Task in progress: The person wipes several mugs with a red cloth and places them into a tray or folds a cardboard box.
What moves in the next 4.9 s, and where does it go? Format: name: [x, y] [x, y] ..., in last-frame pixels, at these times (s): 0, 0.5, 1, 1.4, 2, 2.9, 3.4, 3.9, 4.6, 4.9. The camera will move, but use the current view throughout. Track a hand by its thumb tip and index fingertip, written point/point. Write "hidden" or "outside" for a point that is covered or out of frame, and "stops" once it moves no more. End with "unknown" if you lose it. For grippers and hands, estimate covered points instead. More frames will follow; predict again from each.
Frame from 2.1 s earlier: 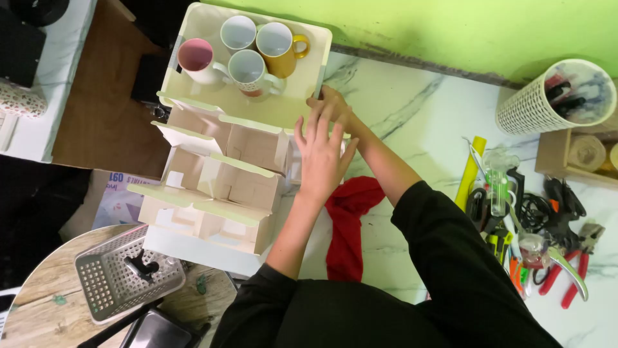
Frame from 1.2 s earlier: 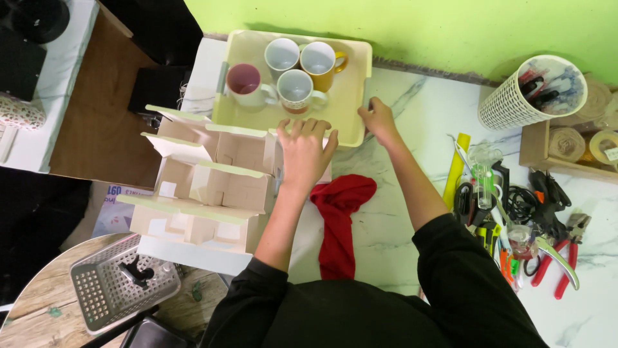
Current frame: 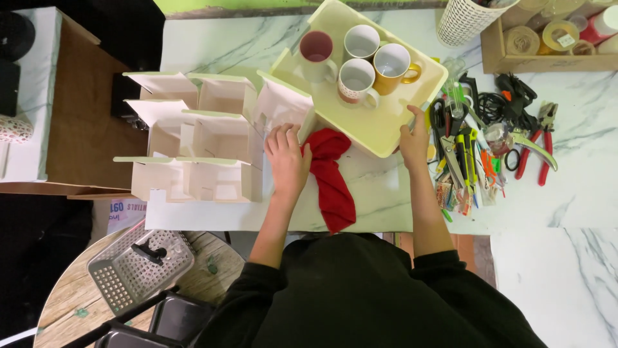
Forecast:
pale yellow plastic tray: [359, 81] [373, 97] [384, 96] [383, 104] [407, 129] stops
red cloth: [330, 176] [330, 176] [337, 187] [339, 196] [405, 197] [439, 180] [377, 176] [408, 199] [430, 163] [436, 168]
white mug with pink band and dots: [356, 81] [356, 81] [356, 81] [356, 81] [356, 81] [367, 135] [385, 186] [413, 200] [445, 160] [445, 162]
left hand: [306, 146]/[297, 125] [314, 158]/[301, 140] [331, 182]/[324, 182] [356, 203]/[347, 185] [400, 185]/[396, 179] [377, 158]/[378, 147] [406, 203]/[413, 181] [428, 225]/[433, 206] [447, 200]/[449, 174] [467, 201]/[438, 159]
right hand: [404, 128]/[409, 106] [399, 153]/[404, 139] [389, 170]/[396, 157] [370, 194]/[374, 183] [406, 226]/[399, 194] [414, 205]/[413, 167] [406, 189]/[409, 151] [452, 215]/[412, 201] [483, 151]/[452, 142] [474, 163]/[454, 150]

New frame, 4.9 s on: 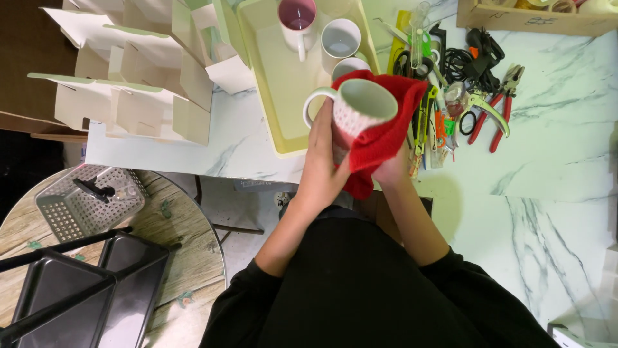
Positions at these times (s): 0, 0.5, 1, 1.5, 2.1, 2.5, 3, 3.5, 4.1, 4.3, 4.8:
red cloth: [384, 133] [392, 125] [373, 125] [377, 141] [323, 163] [361, 166] [332, 195] [327, 197] [330, 184] [334, 184] [332, 194]
white mug with pink band and dots: [361, 116] [343, 151] [338, 154] [310, 152] [291, 137] [283, 133] [298, 152] [305, 151] [332, 136] [333, 135] [325, 154]
left hand: [359, 151]/[325, 101] [336, 155]/[338, 125] [293, 140]/[333, 132] [288, 133]/[321, 126] [269, 127]/[302, 117] [290, 137]/[273, 110] [316, 171]/[321, 146] [322, 168]/[338, 153] [333, 165]/[341, 134] [310, 158]/[287, 99] [314, 141]/[323, 104]
right hand: [392, 119]/[377, 105] [384, 117]/[359, 105] [368, 119]/[337, 112] [361, 140]/[347, 125] [315, 192]/[314, 167] [362, 181]/[366, 159] [340, 224]/[356, 194] [327, 195]/[320, 181] [334, 171]/[333, 155] [336, 174]/[334, 147] [328, 192]/[316, 167]

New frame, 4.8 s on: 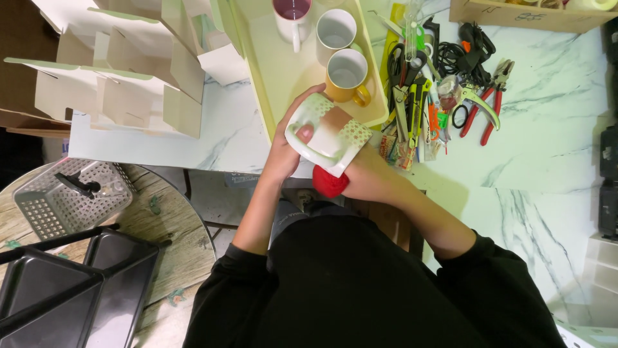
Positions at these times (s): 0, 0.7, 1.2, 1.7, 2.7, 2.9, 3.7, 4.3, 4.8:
red cloth: [330, 181] [337, 199] [376, 151] [403, 145] [316, 192] [375, 143] [354, 147] [333, 124] [318, 174]
white mug with pink band and dots: [328, 132] [338, 139] [304, 109] [302, 129] [311, 142] [312, 138] [269, 118] [294, 124] [312, 129]
left hand: [312, 125]/[320, 88] [316, 155]/[334, 91] [253, 103]/[282, 66] [266, 109]/[308, 87] [287, 137]/[309, 98] [293, 126]/[313, 94] [251, 102]/[288, 83] [278, 108]/[295, 85] [308, 122]/[305, 82]
right hand: [325, 179]/[313, 154] [327, 192]/[327, 148] [374, 158]/[379, 129] [392, 162]/[389, 142] [316, 168]/[310, 151] [295, 153]/[293, 145] [362, 157]/[366, 126] [320, 167]/[318, 159] [313, 153]/[305, 131]

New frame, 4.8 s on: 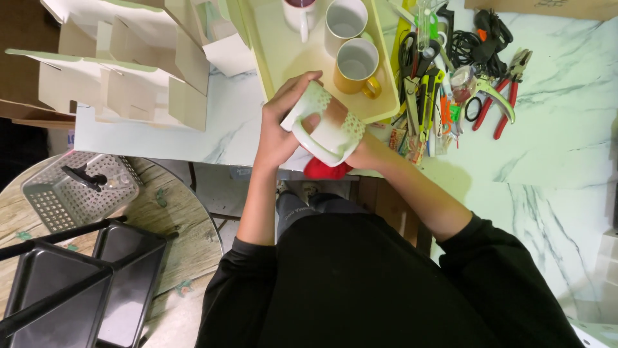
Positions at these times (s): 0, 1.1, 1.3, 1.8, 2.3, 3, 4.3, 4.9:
red cloth: [326, 169] [351, 143] [357, 134] [329, 128] [327, 164] [331, 170] [328, 169] [354, 158]
white mug with pink band and dots: [323, 123] [269, 113] [281, 119] [300, 106] [320, 115] [322, 117] [330, 119] [298, 113]
left hand: [319, 116]/[317, 74] [243, 91]/[281, 65] [247, 95]/[288, 66] [272, 97]/[300, 65] [303, 106]/[318, 70] [306, 104]/[321, 79] [316, 102]/[337, 77] [270, 85]/[314, 67]
right hand: [322, 148]/[314, 125] [374, 147]/[357, 119] [374, 128]/[378, 114] [329, 148]/[335, 134] [329, 147]/[321, 137] [328, 149]/[316, 131] [337, 148]/[332, 135] [371, 156]/[378, 145]

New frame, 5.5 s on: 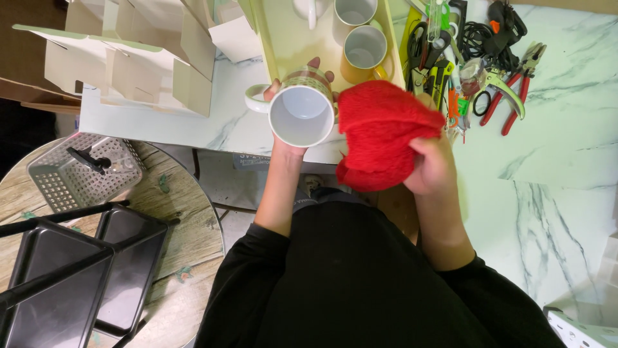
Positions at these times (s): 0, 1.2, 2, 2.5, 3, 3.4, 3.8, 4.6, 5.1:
red cloth: [382, 132] [318, 168] [371, 133] [331, 128] [347, 147] [341, 148] [311, 138] [244, 138] [243, 141]
white mug with pink band and dots: [301, 109] [309, 109] [306, 97] [294, 109] [297, 109] [277, 125] [269, 120] [236, 103] [214, 86]
left hand: [274, 80]/[317, 61] [273, 96]/[301, 67] [266, 103]/[273, 82] [288, 115]/[261, 88] [297, 130]/[247, 98] [279, 153]/[223, 115] [280, 143]/[215, 115] [211, 116]/[233, 108] [222, 118]/[241, 116]
right hand: [415, 140]/[412, 107] [327, 181]/[316, 138] [381, 130]/[393, 93] [327, 132]/[336, 115] [337, 137]/[358, 119] [329, 148]/[337, 123] [300, 129]/[307, 112] [230, 120]/[227, 115] [219, 103]/[216, 97]

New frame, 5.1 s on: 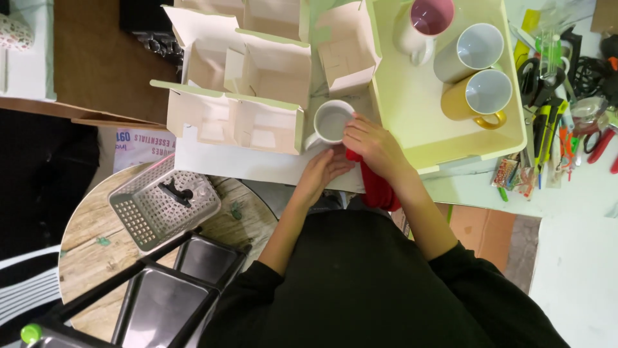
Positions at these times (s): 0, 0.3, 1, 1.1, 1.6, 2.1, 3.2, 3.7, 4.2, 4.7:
red cloth: [376, 184] [370, 170] [356, 158] [353, 159] [350, 158] [294, 187] [289, 152] [281, 140] [318, 140] [319, 144]
small open white cardboard box: [348, 46] [348, 46] [337, 34] [339, 40] [338, 33] [332, 26] [332, 26] [332, 26] [329, 23] [335, 9]
cluster of open white cardboard boxes: [241, 70] [241, 70] [241, 70] [241, 70] [241, 70] [231, 66] outside outside stops
left hand: [330, 151]/[345, 148] [333, 142]/[346, 139] [310, 167]/[310, 161] [297, 166]/[298, 160] [275, 159]/[275, 156] [258, 156]/[178, 148] [278, 62]/[202, 50] [264, 53]/[201, 29] [313, 72]/[319, 43] [314, 43]/[316, 31]
right hand: [350, 144]/[347, 138] [352, 132]/[361, 121] [346, 112]/[347, 90] [347, 114]/[346, 94] [341, 106]/[347, 72] [291, 188]/[261, 163] [267, 111]/[263, 67] [266, 99]/[264, 58] [338, 80]/[350, 24] [334, 87]/[357, 23]

